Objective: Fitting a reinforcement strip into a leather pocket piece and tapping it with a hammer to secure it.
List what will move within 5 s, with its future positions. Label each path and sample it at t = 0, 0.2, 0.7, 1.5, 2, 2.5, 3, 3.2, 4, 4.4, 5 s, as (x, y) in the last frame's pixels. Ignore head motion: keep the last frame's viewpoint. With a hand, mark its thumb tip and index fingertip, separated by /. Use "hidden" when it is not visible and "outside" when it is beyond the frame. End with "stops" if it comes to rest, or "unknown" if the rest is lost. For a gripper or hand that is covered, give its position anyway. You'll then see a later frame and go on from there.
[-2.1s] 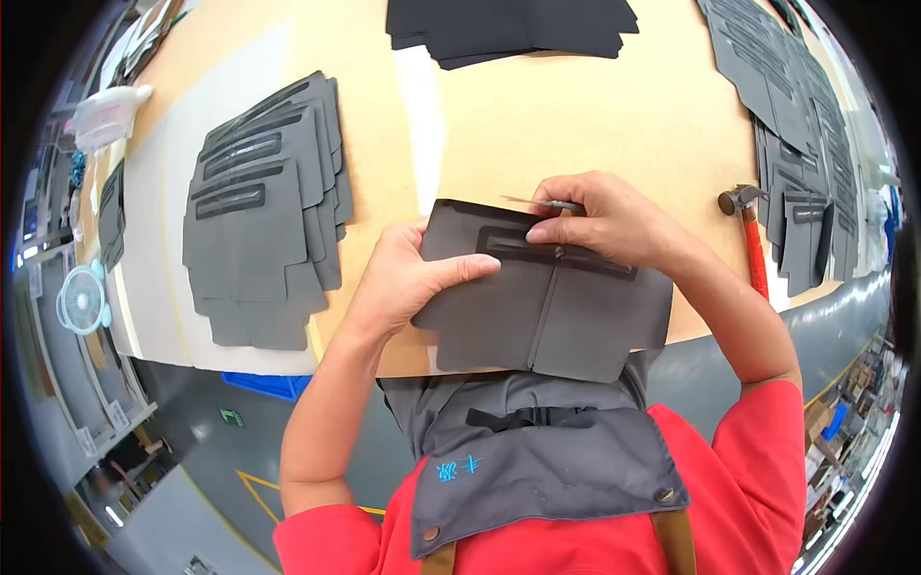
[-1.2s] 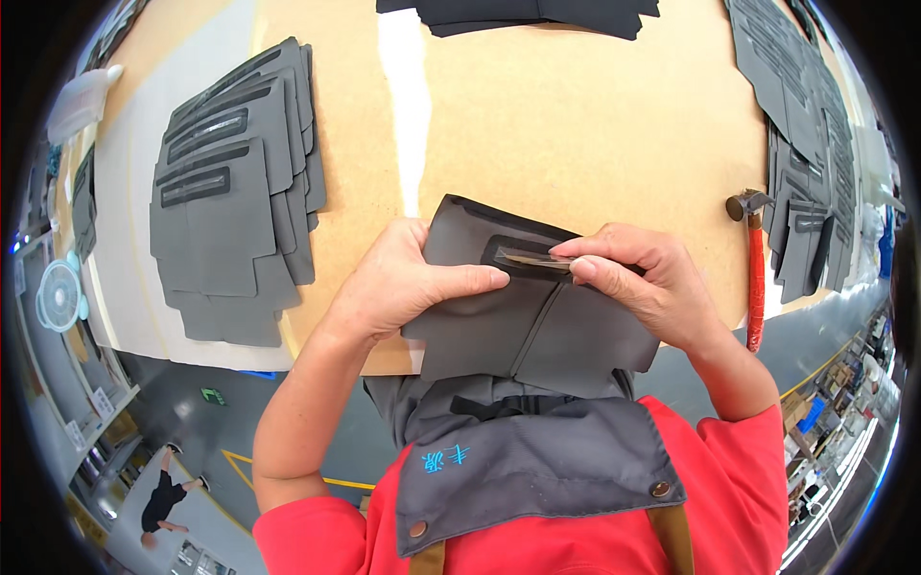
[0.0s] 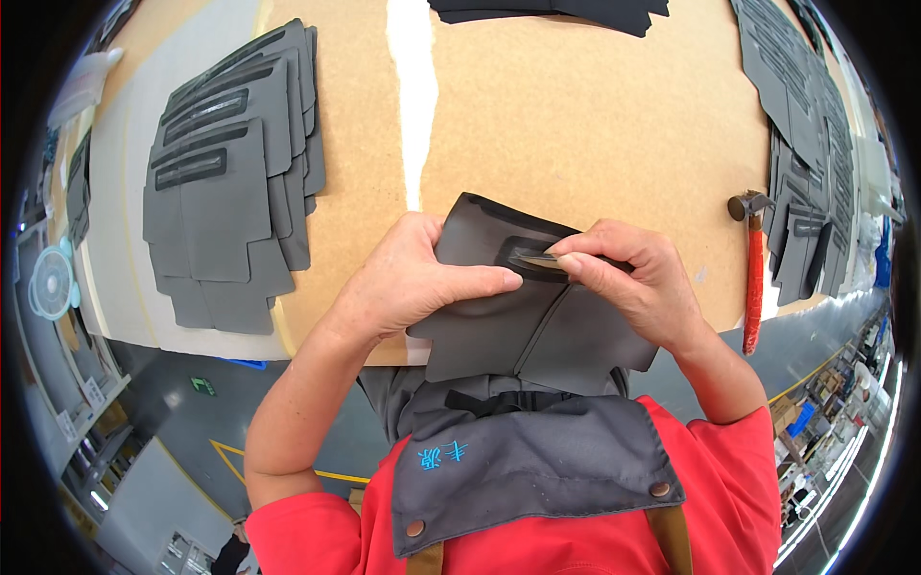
gray leather pocket piece with slot: (547, 309) (549, 300) (560, 303) (561, 293) (535, 295) (531, 304) (536, 302) (531, 304) (525, 304) stops
metal thread snips: (554, 263) (584, 257) (559, 287) (673, 163) (681, 154) stops
left hand: (514, 282)/(505, 256) (508, 275)/(500, 250) (514, 286)/(512, 257) (499, 262)/(494, 239) (476, 268)/(460, 246) (474, 251)/(457, 239) (455, 237)/(448, 234) (453, 231)/(444, 234) (442, 227)/(430, 231) (449, 228)/(433, 223) (435, 225)/(424, 232)
right hand: (568, 262)/(554, 256) (590, 266)/(576, 252) (574, 291)/(559, 288) (670, 166)/(685, 142) (503, 238)/(502, 228) (502, 245)/(493, 242) (524, 238)/(510, 198) (524, 266)/(511, 233) (518, 259)/(511, 231) (514, 261)/(501, 226) (514, 262)/(507, 232)

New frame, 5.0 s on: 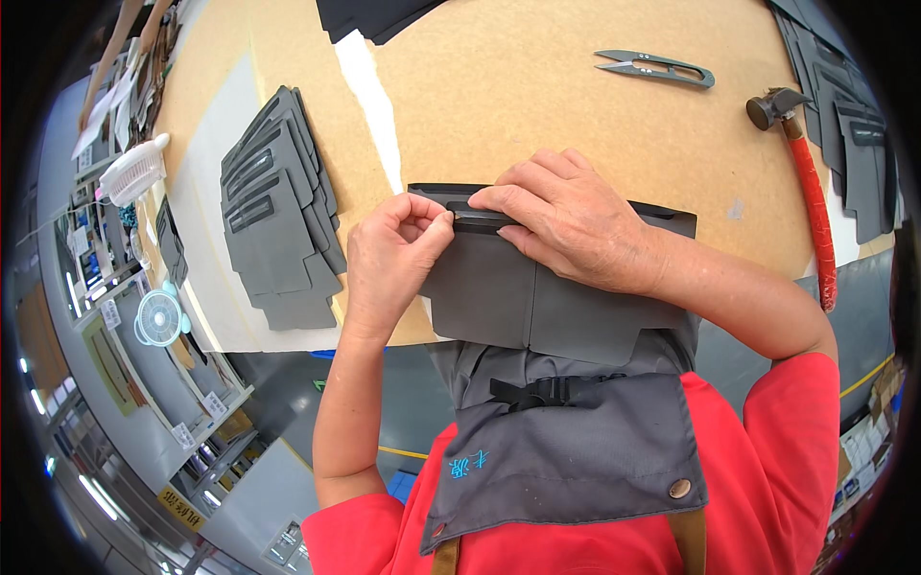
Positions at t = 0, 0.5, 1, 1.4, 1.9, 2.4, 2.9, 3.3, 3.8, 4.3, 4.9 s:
gray leather pocket piece with slot: (535, 275) (536, 272) (553, 256) (537, 254) (521, 252) (522, 251) (561, 223) (569, 227) (569, 226) (565, 224) (518, 250)
left hand: (443, 215)/(438, 222) (447, 209)/(435, 200) (461, 204)/(450, 202) (529, 181)/(506, 138) (564, 177)/(559, 176) (577, 184)/(571, 183) (548, 251)/(546, 238) (554, 247)/(552, 238) (554, 249)/(551, 241) (549, 248)/(549, 239) (432, 239)/(413, 189)
right hand: (515, 234)/(487, 208) (518, 224)/(489, 199) (560, 193)/(532, 150) (635, 173)/(641, 149) (597, 182)/(600, 166) (595, 180)/(605, 166) (595, 155)/(608, 152) (603, 151)/(614, 153) (605, 155)/(617, 150) (599, 130)/(611, 119) (502, 193)/(536, 189)

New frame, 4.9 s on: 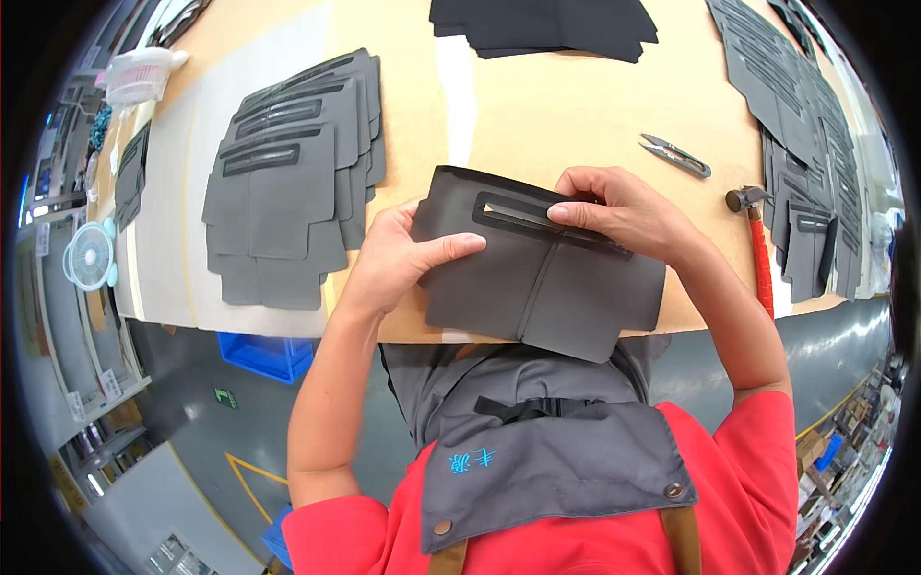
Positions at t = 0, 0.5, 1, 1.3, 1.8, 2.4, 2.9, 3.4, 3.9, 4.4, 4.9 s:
gray leather pocket piece with slot: (545, 266) (554, 270) (556, 276) (556, 279) (553, 284) (552, 280) (557, 278) (555, 280) (555, 275) (548, 277) (549, 280)
left hand: (474, 236)/(455, 191) (470, 236)/(456, 207) (495, 216)/(487, 215) (495, 215)/(487, 212) (501, 206)/(487, 207) (497, 207)/(485, 206) (479, 245)/(510, 213) (480, 251)/(511, 216) (481, 255)/(508, 220) (487, 261)/(514, 227) (500, 277)/(534, 246)
right hand: (548, 214)/(570, 219) (538, 235)/(543, 223) (547, 236)/(531, 217) (555, 243)/(523, 214) (548, 252)/(526, 212) (547, 250)/(523, 213) (549, 242)/(533, 219) (562, 258)/(547, 240) (568, 249)/(545, 226) (572, 259)/(560, 239) (585, 272)/(553, 242)

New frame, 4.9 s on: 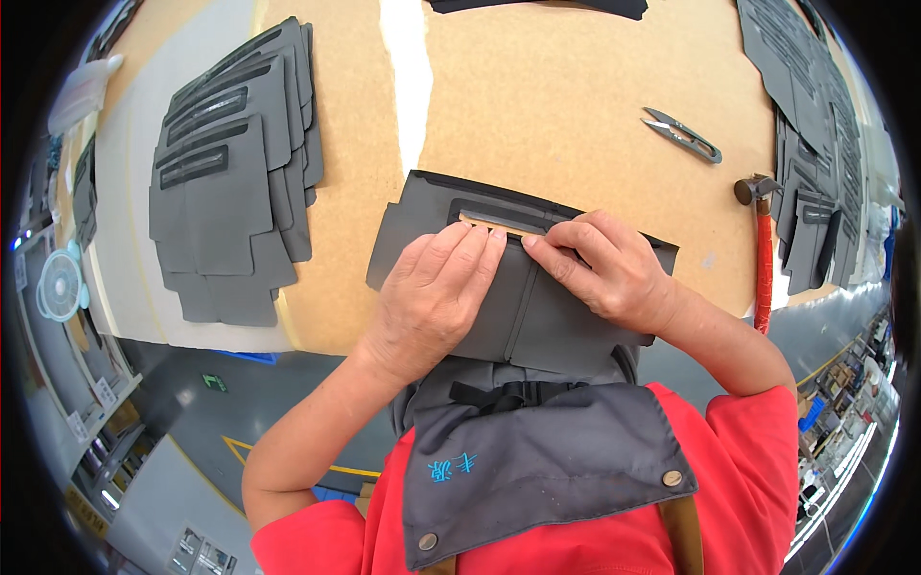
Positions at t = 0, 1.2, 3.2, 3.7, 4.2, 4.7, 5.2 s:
gray leather pocket piece with slot: (527, 279) (535, 290) (555, 294) (492, 273) (501, 273) (500, 269) (509, 188)
metal thread snips: (684, 135) (684, 135) (684, 135) (684, 135) (684, 135) (684, 135) (691, 112)
left hand: (470, 274)/(508, 239) (489, 295)/(530, 257) (513, 301)/(565, 256) (538, 305)/(574, 261) (545, 298)/(585, 251) (558, 302)/(588, 260) (496, 282)/(545, 258)
right hand: (568, 266)/(531, 236) (582, 282)/(558, 257) (608, 281)/(584, 262) (623, 285)/(604, 267) (620, 271)/(610, 255) (632, 283)/(618, 262) (669, 152)/(663, 127)

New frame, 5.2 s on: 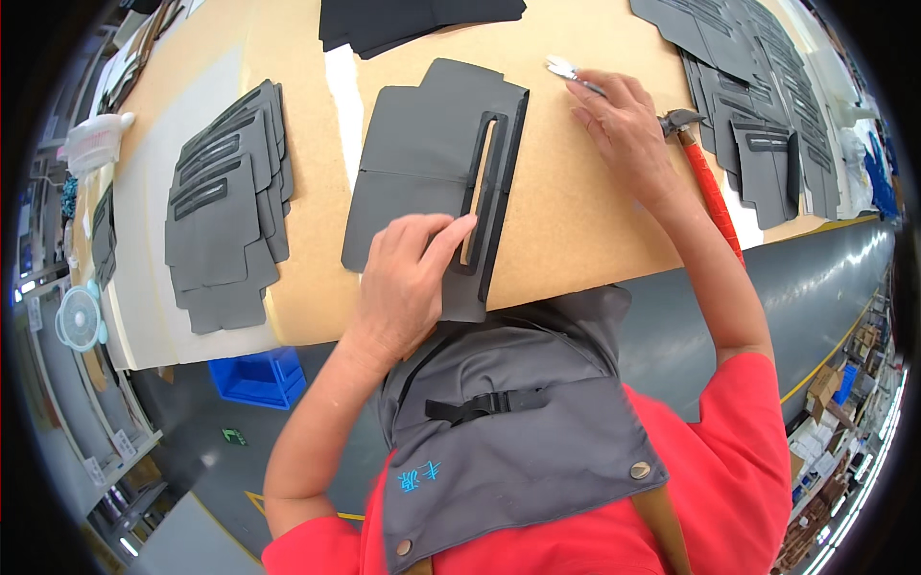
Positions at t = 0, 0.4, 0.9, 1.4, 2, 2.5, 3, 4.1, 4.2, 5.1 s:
gray leather pocket piece with slot: (429, 178) (421, 173) (470, 129) (475, 137) (473, 152) (479, 156) stops
metal thread snips: (580, 79) (600, 67) stops
left hand: (436, 262)/(471, 231) (416, 246)/(427, 229) (388, 181)/(405, 162) (389, 219)/(378, 214) (389, 223)/(378, 218) (398, 216)/(384, 217) (379, 214)/(373, 203) (378, 267)/(392, 227) stops
right hand: (572, 121)/(557, 100) (503, 232)/(464, 222) (467, 205)/(461, 189) (442, 207)/(447, 198) (451, 223)/(416, 214) (447, 232)/(417, 213) (442, 233)/(412, 212) (444, 236)/(412, 217) (445, 237)/(411, 218) (451, 240)/(409, 222)

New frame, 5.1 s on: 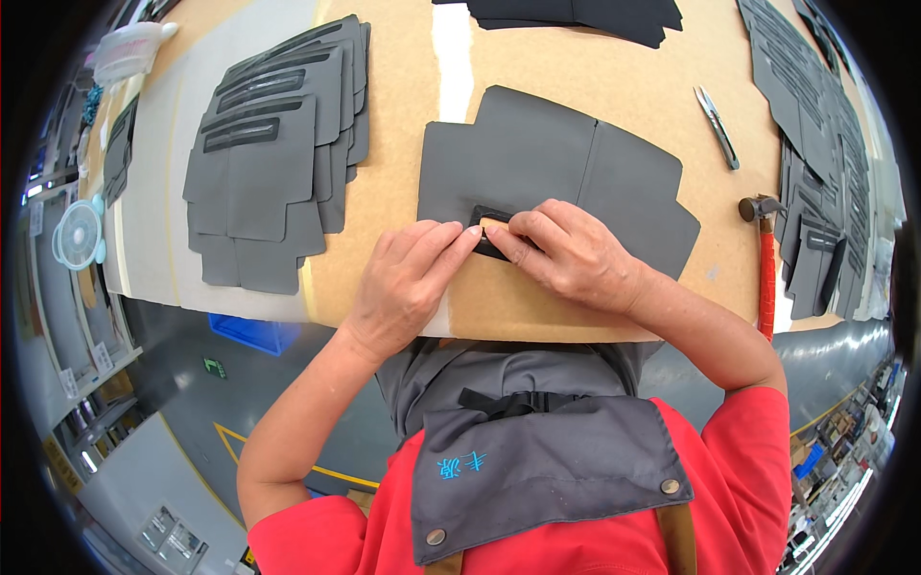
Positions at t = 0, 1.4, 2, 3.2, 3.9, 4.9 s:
gray leather pocket piece with slot: (580, 180) (577, 181) (576, 185) (576, 196) stops
left hand: (439, 262)/(473, 231) (465, 273)/(491, 230) (476, 283)/(504, 236) (474, 293)/(540, 264) (488, 304)/(538, 271) (479, 298)/(543, 268)
right hand: (529, 253)/(495, 225) (548, 258)/(541, 241) (560, 257)/(546, 241) (578, 269)/(573, 257) (593, 290)/(566, 263) (590, 296)/(574, 269)

